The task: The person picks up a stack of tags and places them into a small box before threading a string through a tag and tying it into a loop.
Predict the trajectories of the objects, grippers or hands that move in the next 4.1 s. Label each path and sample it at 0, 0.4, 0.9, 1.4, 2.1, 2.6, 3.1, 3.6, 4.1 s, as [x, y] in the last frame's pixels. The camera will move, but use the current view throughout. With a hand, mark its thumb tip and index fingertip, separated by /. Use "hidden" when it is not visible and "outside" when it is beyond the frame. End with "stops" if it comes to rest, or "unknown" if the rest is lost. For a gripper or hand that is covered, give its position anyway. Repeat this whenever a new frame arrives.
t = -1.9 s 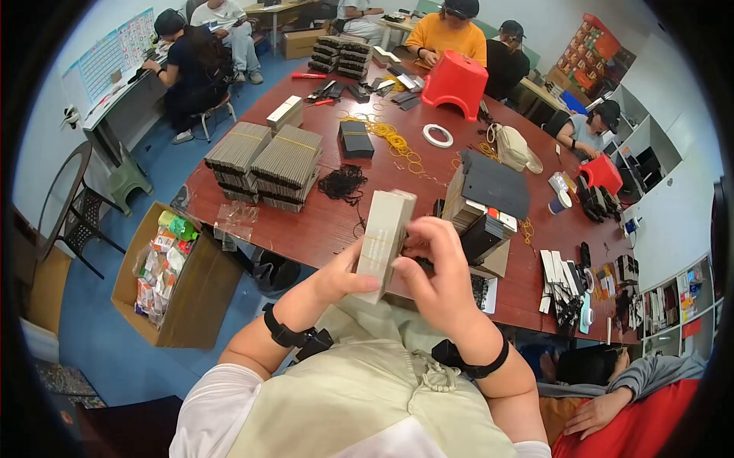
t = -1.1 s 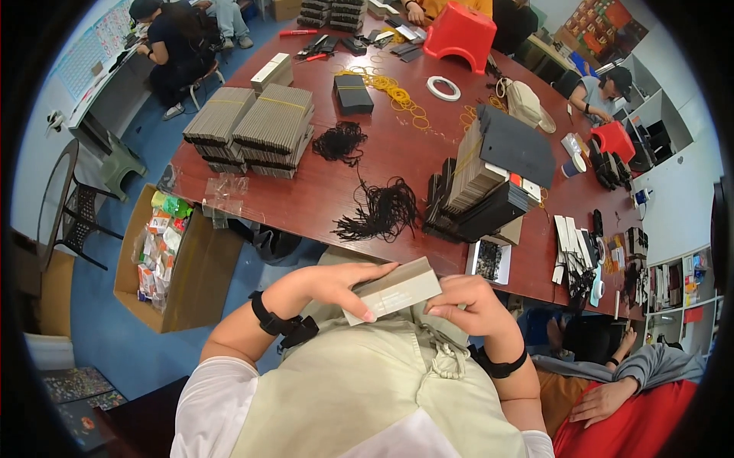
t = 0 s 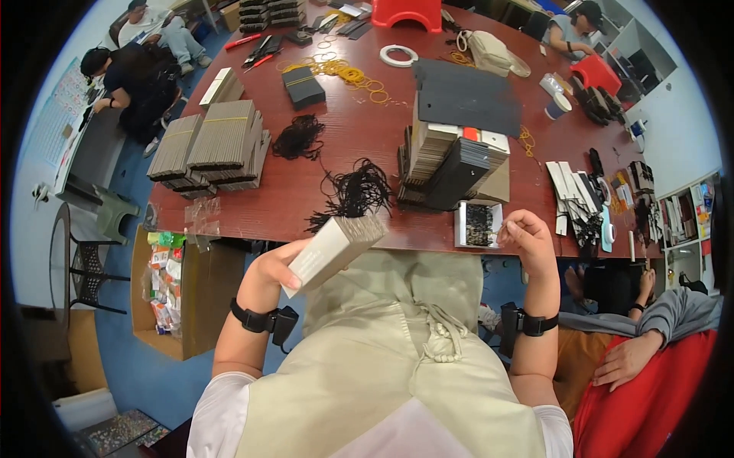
stack of beige tags: [334, 251] [335, 249] [388, 276] [458, 291] [494, 276] [489, 174] [485, 180] [498, 169] [483, 153]
left hand: [291, 287]/[338, 251] [287, 287]/[344, 251] [354, 321]/[396, 237] [403, 309]/[466, 266] [413, 293]/[451, 298] [450, 254]/[459, 237] [458, 257]/[453, 252] [452, 263]/[452, 256] [447, 263]/[448, 257]
right hand: [511, 224]/[506, 224] [525, 165]/[524, 164] [427, 263]/[436, 265] [514, 247]/[475, 262] [512, 303]/[495, 255] [493, 208]/[510, 162] [491, 215]/[499, 164] [497, 197]/[510, 152] [491, 168]/[480, 134]

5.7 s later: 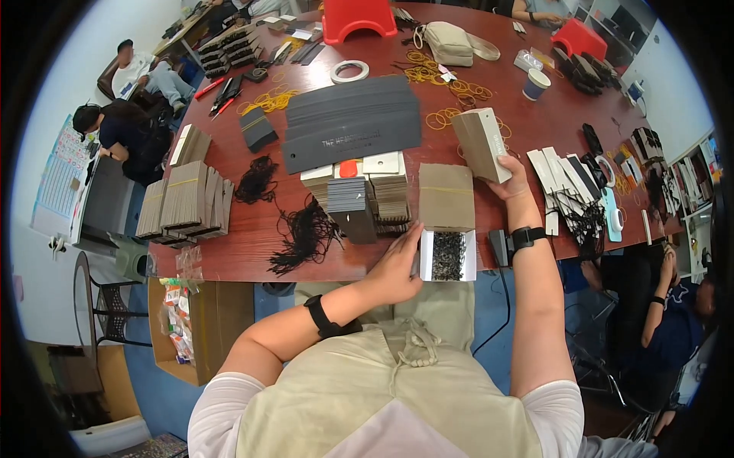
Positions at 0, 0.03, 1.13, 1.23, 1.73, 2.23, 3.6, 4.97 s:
stack of beige tags: [482, 144] [483, 145] [445, 207] [443, 207] [440, 213] [439, 215] [454, 203] [443, 196]
left hand: [416, 273]/[419, 223] [416, 274]/[419, 224] [356, 273]/[365, 267] [344, 272]/[351, 267] [339, 272]/[345, 270] [406, 269]/[421, 253] [426, 243]/[439, 222] [439, 285]/[433, 276]
right hand: [504, 158]/[476, 135] [504, 159]/[476, 136] [453, 247]/[461, 184] [441, 227]/[465, 182] [439, 198]/[464, 169] [440, 195]/[462, 168] [477, 230]/[496, 178] [461, 226]/[445, 169]

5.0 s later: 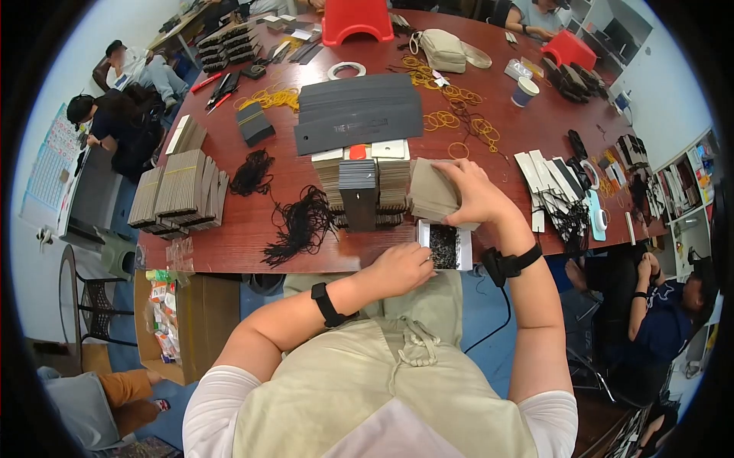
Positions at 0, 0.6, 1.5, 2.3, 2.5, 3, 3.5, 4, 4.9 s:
stack of beige tags: [435, 191] [437, 192] [443, 192] [444, 191] [445, 191] [437, 190] [434, 189] [435, 188] [450, 190]
left hand: [430, 276]/[424, 268] [430, 277]/[419, 271] [427, 276]/[419, 270] [427, 276]/[420, 269] [426, 276]/[419, 269] [426, 276]/[420, 269] [428, 279]/[421, 271] [428, 278]/[420, 271] [439, 276]/[430, 226]
right hand: [452, 220]/[437, 166] [439, 218]/[437, 164] [449, 160]/[457, 158] [466, 162]/[464, 164] [465, 161]/[468, 158] [438, 222]/[440, 169] [428, 224]/[441, 166] [431, 227]/[435, 172] [453, 217]/[454, 160]

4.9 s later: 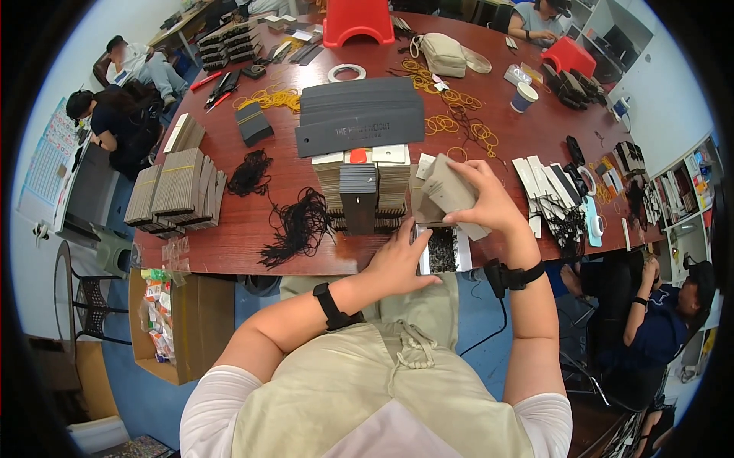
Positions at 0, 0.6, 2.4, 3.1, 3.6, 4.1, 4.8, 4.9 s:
stack of beige tags: [448, 195] [435, 197] stops
small white box of black pins: [443, 250] [448, 255] hidden [436, 257] [433, 259] stops
left hand: [435, 281]/[428, 230] [434, 288]/[427, 252] unknown
right hand: [451, 222]/[453, 165] [438, 234]/[424, 184] [443, 251]/[436, 201] [433, 242]/[433, 190] [439, 245]/[434, 205] [439, 246]/[433, 205] [441, 252]/[437, 208] [437, 251]/[438, 207]

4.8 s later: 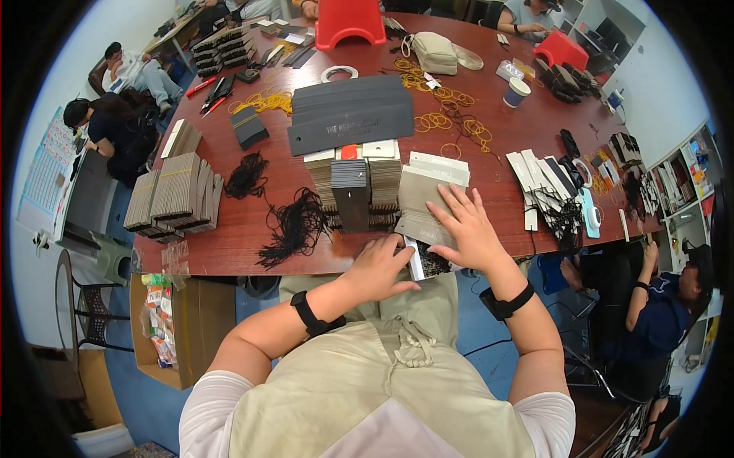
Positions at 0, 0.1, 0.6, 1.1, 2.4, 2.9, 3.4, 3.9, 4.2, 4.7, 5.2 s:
right hand: [437, 247]/[431, 204] [433, 247]/[432, 203] [433, 220]/[436, 180] [433, 216]/[435, 174] [440, 248]/[441, 220] [446, 234]/[446, 215] [450, 230]/[447, 216] [457, 242]/[465, 215] [454, 235]/[472, 218] [470, 237]/[485, 221] [402, 290]/[403, 287]

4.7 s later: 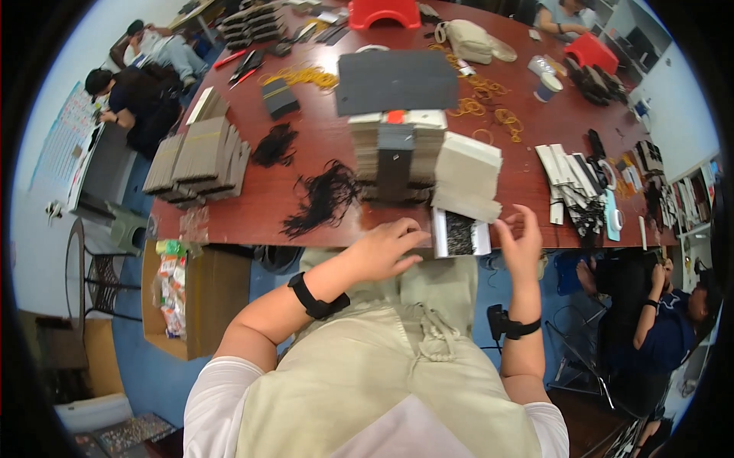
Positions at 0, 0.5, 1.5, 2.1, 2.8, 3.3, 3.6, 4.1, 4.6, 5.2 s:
single black string: hidden hidden [337, 230] [375, 234] [381, 239] [385, 236] [391, 235] stops
left hand: [415, 260]/[422, 233] [364, 214]/[361, 209] [310, 183]/[324, 185] [368, 244]/[377, 261] [380, 256]/[386, 272] [372, 239]/[383, 233] [380, 245]/[384, 240] [379, 239]/[382, 239] stops
right hand: [498, 222]/[514, 208] [429, 269]/[431, 265] [360, 268]/[361, 262] [376, 243]/[366, 234] [382, 250]/[374, 246] [389, 239]/[381, 231] [396, 239]/[387, 234] [453, 236]/[454, 233] [460, 226]/[462, 220] [468, 229]/[467, 214]

